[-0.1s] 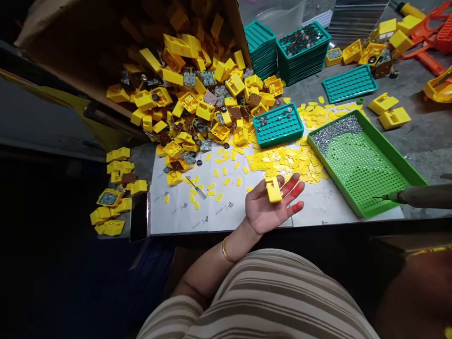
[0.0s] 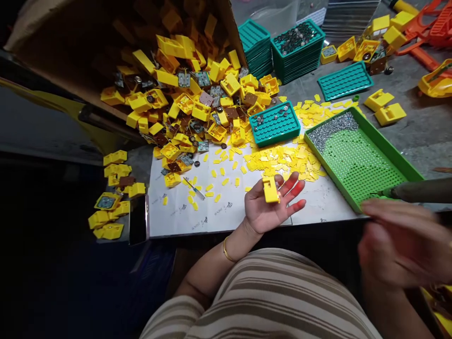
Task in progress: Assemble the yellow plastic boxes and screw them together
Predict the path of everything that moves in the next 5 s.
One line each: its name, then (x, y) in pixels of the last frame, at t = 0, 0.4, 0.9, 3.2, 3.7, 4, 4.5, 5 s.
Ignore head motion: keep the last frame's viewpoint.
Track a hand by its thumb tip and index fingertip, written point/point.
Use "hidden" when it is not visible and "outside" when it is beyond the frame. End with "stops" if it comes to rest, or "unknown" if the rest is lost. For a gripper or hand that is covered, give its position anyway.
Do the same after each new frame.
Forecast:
yellow plastic box: (270, 189) (247, 200) (211, 211) hidden hidden hidden hidden hidden
yellow plastic box: (172, 180) (172, 180) (172, 180) (172, 180) (172, 178) (169, 180) (142, 180) (276, 189)
small wired circuit board: hidden hidden hidden hidden hidden hidden (167, 168) (285, 174)
left hand: (269, 177)/(281, 185) (241, 180)/(268, 186) (204, 194)/(235, 194) unknown
right hand: (342, 219)/(351, 214) (264, 215)/(259, 210) (229, 225)/(217, 221) (268, 212)/(260, 214) (260, 209)/(257, 207) (259, 210)/(255, 209) (258, 206)/(255, 203) (300, 175)/(296, 172)

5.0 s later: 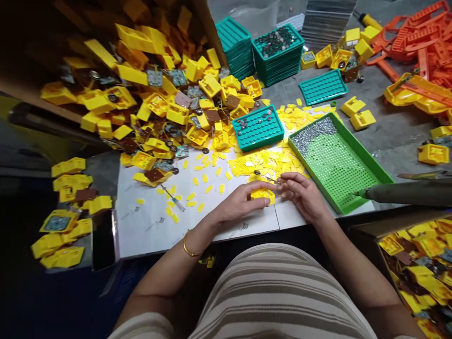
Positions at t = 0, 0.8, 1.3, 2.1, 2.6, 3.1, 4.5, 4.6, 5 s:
yellow plastic box: (262, 197) (261, 212) (268, 209) (266, 205) (266, 207) (265, 205) (266, 203) (265, 203) (262, 203)
small wired circuit board: (271, 180) (279, 196) (283, 205) (272, 187) (272, 185) (277, 192) stops
left hand: (271, 201)/(277, 192) (267, 224)/(268, 199) (271, 219)/(273, 200) (274, 218)/(271, 195) (274, 215)/(273, 193) (269, 216)/(275, 194) (270, 214)/(275, 194) (268, 212)/(273, 193) (274, 207)/(269, 193)
right hand: (286, 182)/(281, 177) (264, 185)/(261, 184) (290, 207)/(292, 198) (281, 207)/(280, 203) (276, 211)/(274, 209) (274, 210)/(275, 211) (274, 208)/(272, 206) (274, 210)/(269, 205) (285, 201)/(284, 196)

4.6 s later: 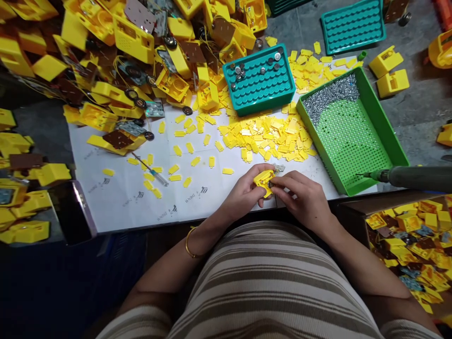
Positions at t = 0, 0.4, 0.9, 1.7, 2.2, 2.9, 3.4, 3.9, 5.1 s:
small wired circuit board: (279, 169) (279, 172) (279, 175) (267, 197) (269, 194) (270, 188) (266, 191) (265, 188) (259, 190)
left hand: (268, 192)/(274, 170) (276, 187)/(270, 171) (271, 194)/(266, 175) (264, 183)/(266, 163) (266, 186)/(264, 164) (262, 188)/(270, 168) (265, 194)/(272, 172) (263, 195)/(271, 169) (269, 193)/(270, 169)
right hand: (274, 190)/(269, 184) (290, 181)/(287, 175) (277, 181)/(277, 172) (276, 197)/(261, 197) (280, 198)/(266, 189) (279, 190)/(272, 185) (274, 189)/(265, 189) (272, 185)/(266, 187) (266, 188)/(263, 190)

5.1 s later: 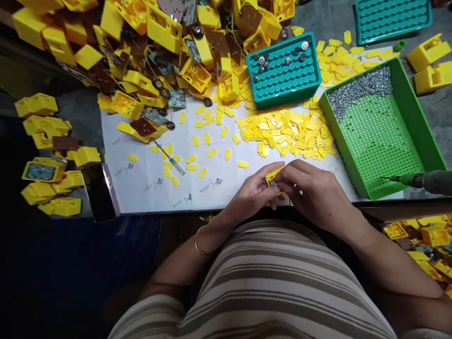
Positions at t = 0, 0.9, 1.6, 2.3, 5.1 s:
electric screwdriver: (435, 183) (435, 183) outside outside hidden
yellow plastic box: (275, 182) (285, 172) (312, 176) (333, 175) (337, 174)
small wired circuit board: (275, 185) (285, 172) (313, 177) (333, 175) (337, 174)
left hand: (285, 188)/(286, 164) (292, 174)/(290, 160) (322, 178)/(317, 166) (343, 178)/(335, 168) (345, 183)/(352, 177)
right hand: (283, 183)/(279, 185) (295, 181)/(291, 169) unknown

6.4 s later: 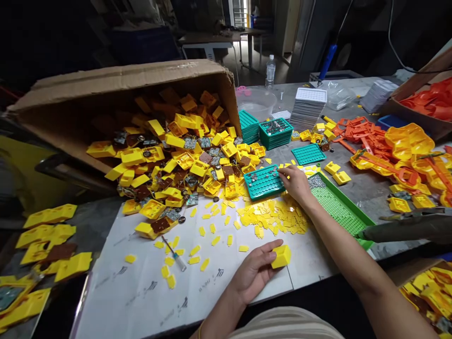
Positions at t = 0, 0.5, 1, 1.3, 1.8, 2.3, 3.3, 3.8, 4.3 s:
yellow plastic box: (281, 256) (274, 255) (261, 245) (260, 235) (262, 230) (266, 229) (253, 230) (260, 228) (264, 233)
left hand: (278, 254)/(282, 243) (273, 258)/(275, 240) (265, 254)/(265, 232) (260, 240)/(260, 225) (265, 228)/(260, 220) (267, 227)/(260, 219) (252, 226)/(248, 219) (259, 227)/(257, 219) (266, 232)/(261, 223)
right hand: (279, 172)/(275, 171) (274, 174)/(272, 172) (273, 172)/(269, 172) (269, 179)/(269, 178) (271, 231)/(269, 230) (275, 225)/(272, 226) (268, 176)/(265, 176) (270, 225)/(266, 222) (270, 233)/(267, 234)

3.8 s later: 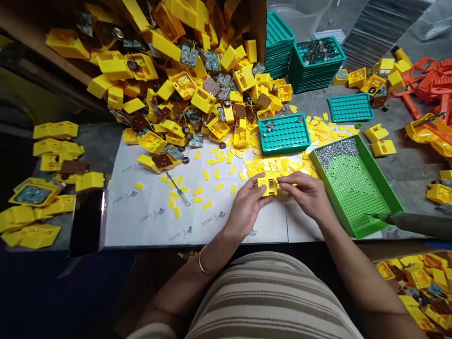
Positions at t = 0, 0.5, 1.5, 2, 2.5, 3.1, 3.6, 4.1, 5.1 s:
electric screwdriver: (422, 224) (422, 224) (422, 224) (422, 224) (422, 224) (422, 224) (422, 224) (422, 224) outside
yellow plastic box: (268, 186) (270, 192) (265, 190) (260, 203) (255, 200) (275, 193) (273, 194) (285, 203) (337, 222)
small yellow battery cover: hidden hidden hidden hidden (268, 176) (281, 188) (271, 191) (286, 202) (341, 223)
left hand: (266, 185)/(266, 176) (273, 191)/(269, 181) (265, 190)/(265, 181) (263, 206)/(254, 194) (258, 202)/(253, 190) (271, 196)/(271, 186) (274, 198)/(272, 186) (287, 196)/(283, 194) (352, 221)/(334, 217)
right hand: (280, 185)/(276, 181) (277, 193)/(273, 193) (274, 194)/(271, 182) (271, 205)/(265, 189) (273, 174)/(270, 175) (287, 188)/(286, 184) (276, 193)/(276, 192) (399, 237)/(377, 212) outside

